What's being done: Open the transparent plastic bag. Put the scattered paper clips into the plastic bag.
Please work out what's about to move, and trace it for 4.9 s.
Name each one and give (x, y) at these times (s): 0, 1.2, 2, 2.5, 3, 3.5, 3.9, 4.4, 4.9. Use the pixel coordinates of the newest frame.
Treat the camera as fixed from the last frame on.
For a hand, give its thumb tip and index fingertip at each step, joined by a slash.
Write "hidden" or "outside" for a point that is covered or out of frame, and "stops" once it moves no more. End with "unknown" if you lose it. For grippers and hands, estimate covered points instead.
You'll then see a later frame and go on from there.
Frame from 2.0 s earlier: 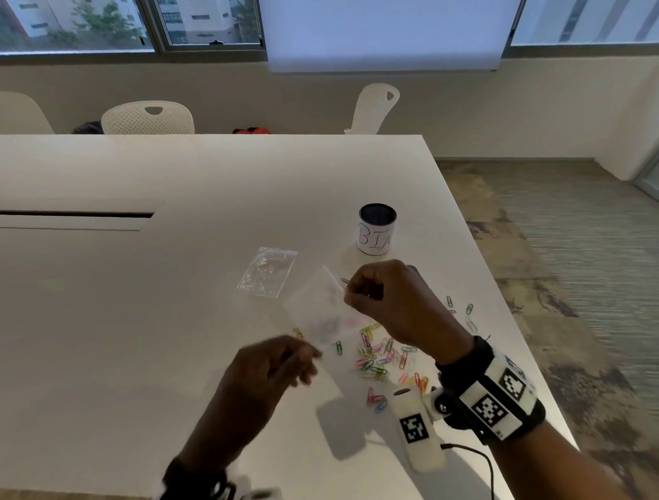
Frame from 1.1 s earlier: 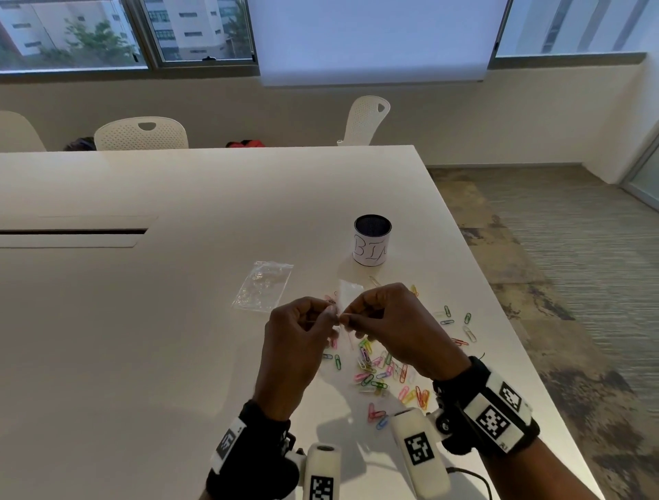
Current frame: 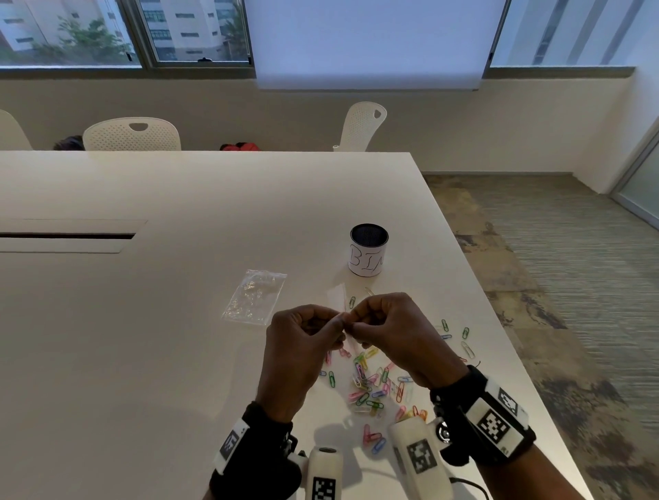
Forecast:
transparent zip plastic bag: (341, 322) (350, 316) (348, 322) (343, 312) (342, 308) (335, 321) (329, 318) (330, 324) (310, 324)
left hand: (345, 319)/(343, 315) (350, 317)/(351, 317) (341, 309)/(338, 312) (337, 311)/(332, 304) (330, 316)/(330, 307) (358, 350)/(328, 283) (343, 354)/(328, 277) (349, 351)/(332, 292) (323, 348)/(308, 305)
right hand: (348, 328)/(349, 326) (351, 324)/(356, 321) (356, 308)/(360, 308) (355, 323)/(364, 307) (354, 313)/(361, 300) (352, 305)/(356, 297) (337, 311)/(343, 289) (333, 298)/(336, 293) (349, 292)/(346, 293)

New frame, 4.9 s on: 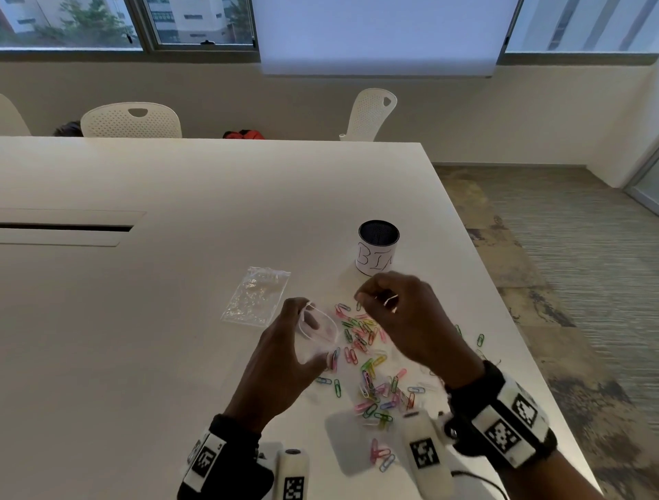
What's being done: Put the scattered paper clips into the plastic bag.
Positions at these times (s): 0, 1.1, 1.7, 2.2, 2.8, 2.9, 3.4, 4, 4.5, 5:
transparent zip plastic bag: (316, 332) (298, 336) (310, 340) (315, 340) (313, 339) (313, 337) (323, 336) (331, 336) (327, 336) (325, 337)
bunch of colored paper clips: hidden (353, 334) (360, 325) (320, 317) hidden hidden hidden hidden hidden hidden
left hand: (329, 358)/(313, 311) (314, 359)/(297, 313) (329, 364)/(310, 316) (330, 362)/(315, 318) (331, 362)/(312, 316) (330, 361)/(312, 315) (343, 361)/(324, 314) (343, 362)/(331, 315) (346, 363)/(329, 314) (345, 363)/(325, 314)
right hand: (359, 298)/(356, 300) (350, 340)/(341, 333) (364, 324)/(360, 318) (322, 327)/(318, 314) (396, 288)/(392, 281) (404, 288)/(397, 283) (404, 298)/(381, 302) (420, 307)/(405, 301) (380, 355)/(381, 314) (386, 335)/(380, 329)

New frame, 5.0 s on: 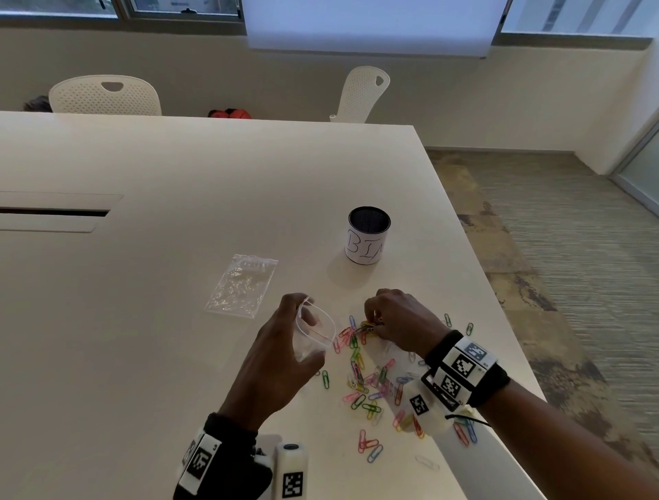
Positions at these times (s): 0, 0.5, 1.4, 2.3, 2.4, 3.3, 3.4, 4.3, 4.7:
transparent zip plastic bag: (313, 330) (314, 331) (315, 334) (239, 339) (236, 341) (255, 337) (261, 337) (277, 347) (273, 345)
bunch of colored paper clips: (369, 325) (378, 314) (324, 318) hidden hidden hidden hidden hidden hidden
bunch of colored paper clips: hidden hidden hidden (295, 360) (295, 357) (319, 351) (324, 349) (268, 327) hidden
left hand: (333, 356)/(312, 306) (336, 356)/(315, 309) (330, 357)/(319, 314) (253, 363)/(235, 315) (250, 366)/(232, 317) (265, 362)/(251, 314) (271, 362)/(258, 315) (288, 369)/(277, 320) (280, 369)/(266, 320)
right hand: (376, 325)/(370, 319) (386, 320)/(384, 316) (326, 327)/(324, 312) (296, 364)/(294, 321) (288, 376)/(285, 327) (315, 354)/(306, 351) (322, 347)/(316, 351) (276, 334)/(271, 323) (297, 306)/(290, 301)

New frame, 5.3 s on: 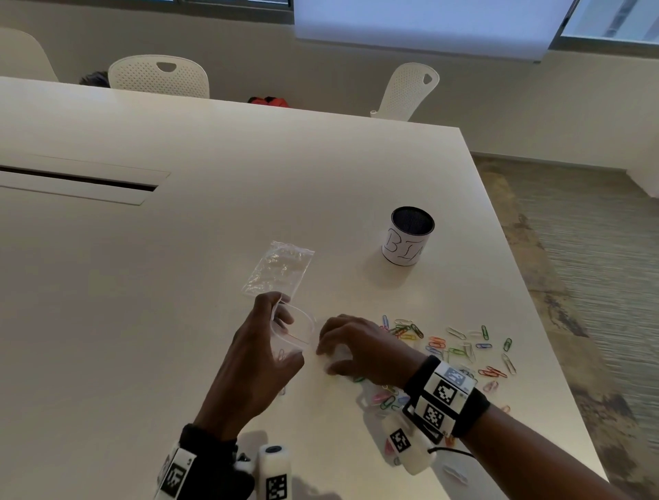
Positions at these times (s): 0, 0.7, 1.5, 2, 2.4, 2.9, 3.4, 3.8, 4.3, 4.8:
transparent zip plastic bag: (293, 330) (309, 329) (327, 334) (335, 336) (331, 339) (327, 336) (331, 335) stops
bunch of colored paper clips: hidden (371, 350) (379, 333) (376, 309) (337, 326) hidden hidden hidden hidden hidden
bunch of colored paper clips: hidden hidden hidden hidden hidden hidden hidden (386, 351) (393, 362) (395, 353)
left hand: (299, 355)/(289, 304) (313, 355)/(310, 305) (330, 361)/(327, 310) (337, 362)/(336, 312) (339, 364)/(335, 313) (331, 363)/(330, 310) (330, 362)/(331, 308) (335, 362)/(335, 309) stops
right hand: (329, 368)/(318, 351) (363, 376)/(352, 336) (384, 333)/(382, 332) (393, 302)/(379, 304) (349, 324)/(341, 319) (386, 310)/(379, 304) (418, 321)/(412, 307) (373, 367)/(381, 332) (382, 384)/(372, 339) (394, 357)/(384, 347)

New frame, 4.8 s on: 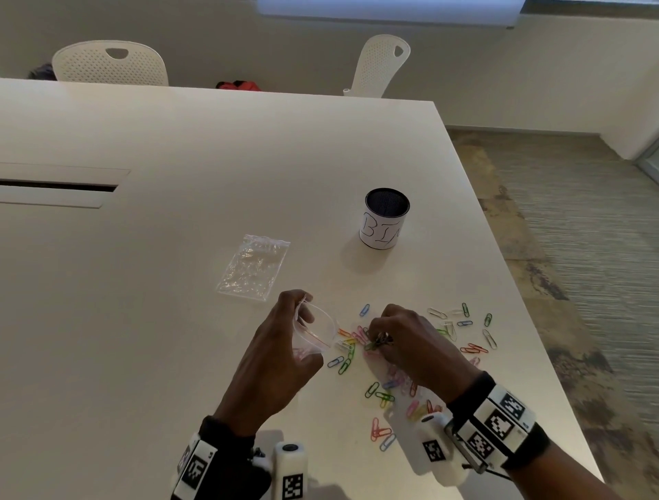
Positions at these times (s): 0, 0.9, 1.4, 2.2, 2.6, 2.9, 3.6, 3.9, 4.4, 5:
bunch of colored paper clips: (377, 340) (330, 314) hidden hidden hidden hidden hidden hidden hidden hidden
bunch of colored paper clips: hidden hidden hidden (345, 341) (340, 343) (350, 336) (367, 346) (366, 346) (376, 333) (323, 318)
left hand: (316, 356)/(312, 302) (325, 357)/(319, 308) (325, 359)/(315, 306) (311, 361)/(303, 304) (314, 361)/(301, 302) (310, 360)/(302, 303) (323, 356)/(317, 302) (325, 354)/(321, 301) (327, 356)/(322, 303) (331, 355)/(324, 310)
right hand: (376, 344)/(365, 334) (338, 314)/(335, 298) (338, 309)/(329, 298) (339, 369)/(339, 318) (323, 363)/(322, 323) (343, 342)/(342, 337) (363, 357)/(344, 331) (368, 351)/(357, 343) (380, 329)/(375, 327) (327, 325)/(322, 314)

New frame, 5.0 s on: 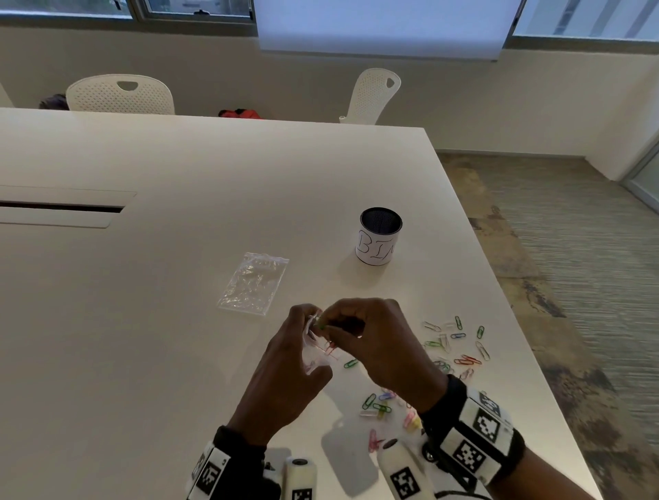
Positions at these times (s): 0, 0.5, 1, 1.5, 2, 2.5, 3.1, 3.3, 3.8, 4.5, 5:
bunch of colored paper clips: hidden hidden hidden (414, 345) (390, 354) (403, 343) (330, 337) hidden hidden hidden hidden
right hand: (325, 334)/(319, 324) (373, 320)/(369, 312) (492, 337)/(483, 313) (403, 362)/(411, 332) (389, 360)/(384, 346) (404, 344)/(401, 337) (331, 340)/(326, 326) (342, 329)/(336, 320) (349, 362)/(346, 354) (376, 363)/(370, 351) (384, 365)/(375, 359)

